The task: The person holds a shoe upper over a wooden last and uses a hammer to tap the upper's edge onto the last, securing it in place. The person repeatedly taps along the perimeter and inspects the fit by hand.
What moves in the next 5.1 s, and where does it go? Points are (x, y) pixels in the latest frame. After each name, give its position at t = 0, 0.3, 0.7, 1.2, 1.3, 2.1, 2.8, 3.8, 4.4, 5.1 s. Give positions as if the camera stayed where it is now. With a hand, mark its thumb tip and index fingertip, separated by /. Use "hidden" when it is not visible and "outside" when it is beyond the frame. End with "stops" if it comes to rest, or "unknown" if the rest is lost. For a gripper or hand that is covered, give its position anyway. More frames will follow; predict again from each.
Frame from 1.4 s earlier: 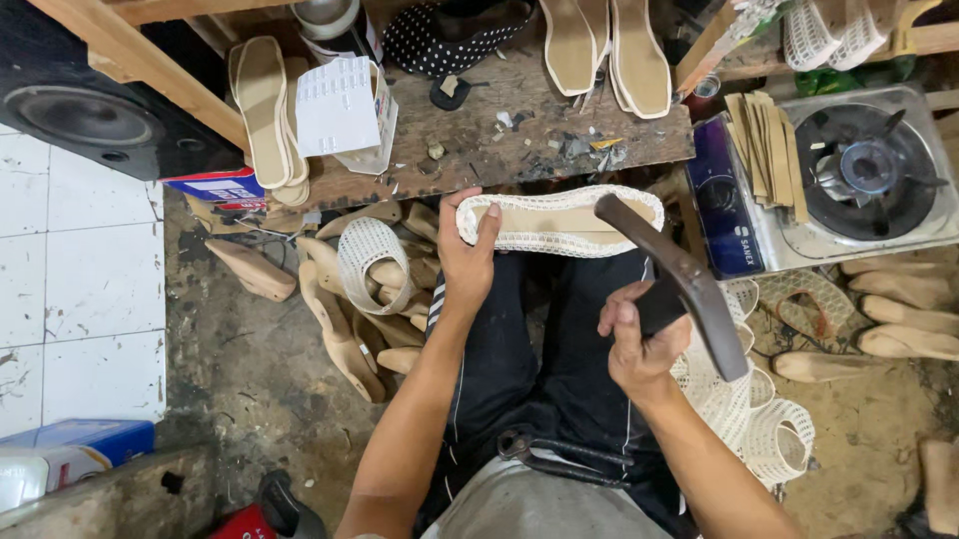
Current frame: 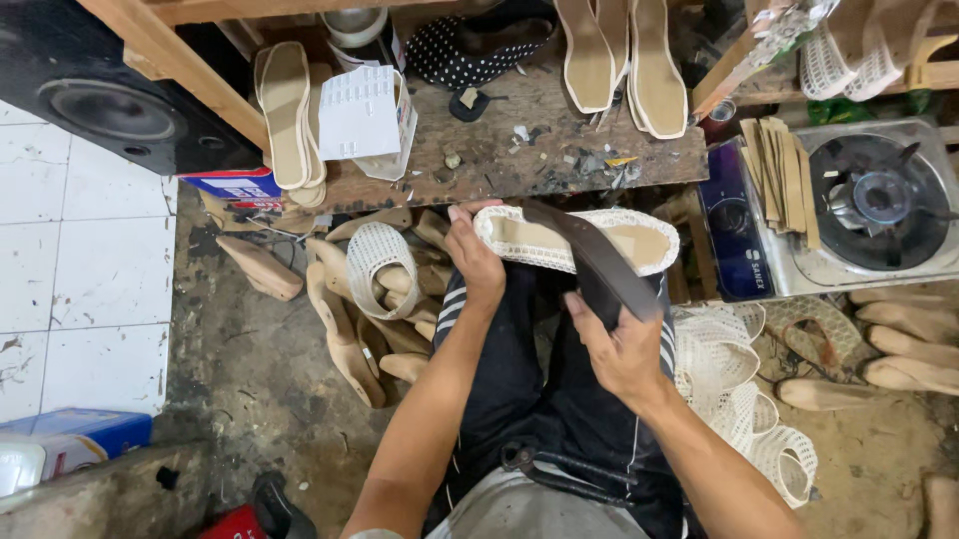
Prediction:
white mesh shoe on wooden last: (575, 241) (575, 242) (573, 241) (573, 243) (574, 243) (585, 204) (530, 193) (609, 307) (627, 284) (602, 290)
hammer with black handle: (599, 277) (559, 268) (631, 295) (836, 450) (651, 298) (646, 369) (615, 476) (628, 453) stops
left hand: (450, 212)/(492, 205) (454, 211)/(495, 205) (455, 208)/(489, 202) (518, 228)/(502, 206) (516, 225)/(499, 203) (540, 251)/(526, 190) (480, 237)/(544, 236) (557, 254)/(598, 209) (568, 209)/(580, 167) (505, 182)/(589, 189)
right hand: (571, 296)/(576, 301) (544, 301)/(559, 287) (597, 301)/(599, 306) (736, 410)/(739, 371) (618, 315)/(624, 324) (612, 376)/(617, 369) (639, 463)/(643, 432) (671, 364)/(606, 329) (658, 380)/(611, 318) (659, 373)/(608, 323)

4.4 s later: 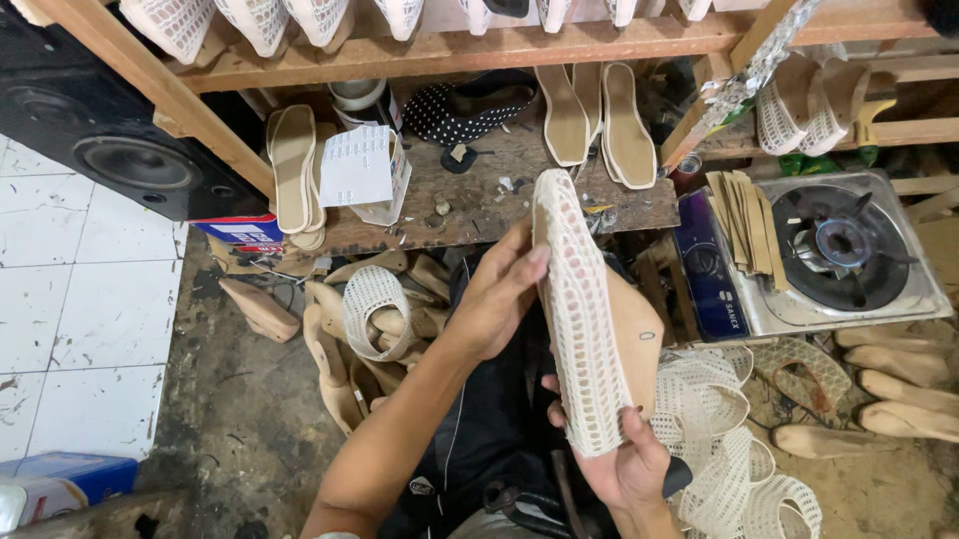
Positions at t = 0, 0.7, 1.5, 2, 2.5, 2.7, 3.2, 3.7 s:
white mesh shoe on wooden last: (590, 314) (570, 321) (589, 322) (703, 340) (853, 144) (863, 101) (832, 91) (839, 79)
left hand: (540, 248)/(554, 213) (484, 225)/(562, 231) (546, 260)/(568, 232) (492, 320)/(492, 293) (503, 329)/(506, 310) (503, 335)/(507, 316) (501, 338)/(504, 322) (499, 324)/(502, 306)
right hand: (634, 413)/(589, 354) (636, 408)/(588, 359) (631, 403)/(568, 387) (708, 423)/(673, 375) (848, 183)/(843, 180) (849, 109)/(915, 68) (810, 104)/(879, 58) (620, 331)/(612, 318)

